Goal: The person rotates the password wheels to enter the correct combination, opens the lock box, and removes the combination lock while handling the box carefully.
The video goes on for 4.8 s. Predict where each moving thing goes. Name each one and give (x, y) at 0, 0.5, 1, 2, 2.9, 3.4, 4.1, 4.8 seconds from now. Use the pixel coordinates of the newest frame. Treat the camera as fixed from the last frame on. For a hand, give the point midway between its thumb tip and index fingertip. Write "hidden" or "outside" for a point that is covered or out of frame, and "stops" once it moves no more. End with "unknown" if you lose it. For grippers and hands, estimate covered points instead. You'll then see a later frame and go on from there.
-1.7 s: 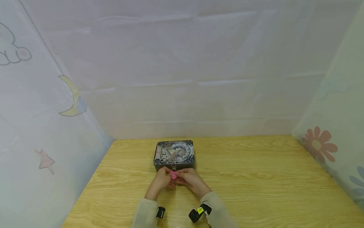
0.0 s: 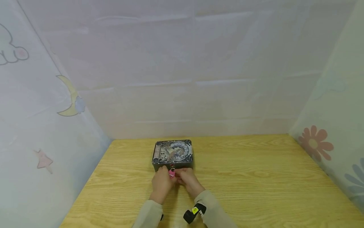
pink combination padlock: (172, 173) (172, 173) (171, 174) (171, 175) (173, 174) (174, 175) (179, 175) (182, 177)
left hand: (174, 177) (175, 177) (174, 177) (174, 177) (176, 177) (179, 177) (183, 179) (185, 181)
right hand: (177, 173) (177, 173) (177, 173) (177, 175) (180, 174) (182, 173) (187, 170) (190, 171)

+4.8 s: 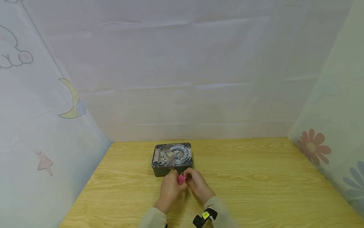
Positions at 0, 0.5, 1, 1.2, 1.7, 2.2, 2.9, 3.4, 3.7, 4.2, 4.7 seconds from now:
pink combination padlock: (181, 179) (182, 178) (183, 178) (183, 176) (192, 180) (201, 181) (203, 178) stops
left hand: (184, 184) (185, 183) (186, 181) (186, 180) (195, 183) (203, 187) (206, 186) (207, 186) (208, 186) (209, 186) (202, 181)
right hand: (189, 174) (190, 174) (189, 174) (190, 176) (198, 178) (208, 181) (211, 178) (211, 178) (212, 179) (212, 178) (218, 176)

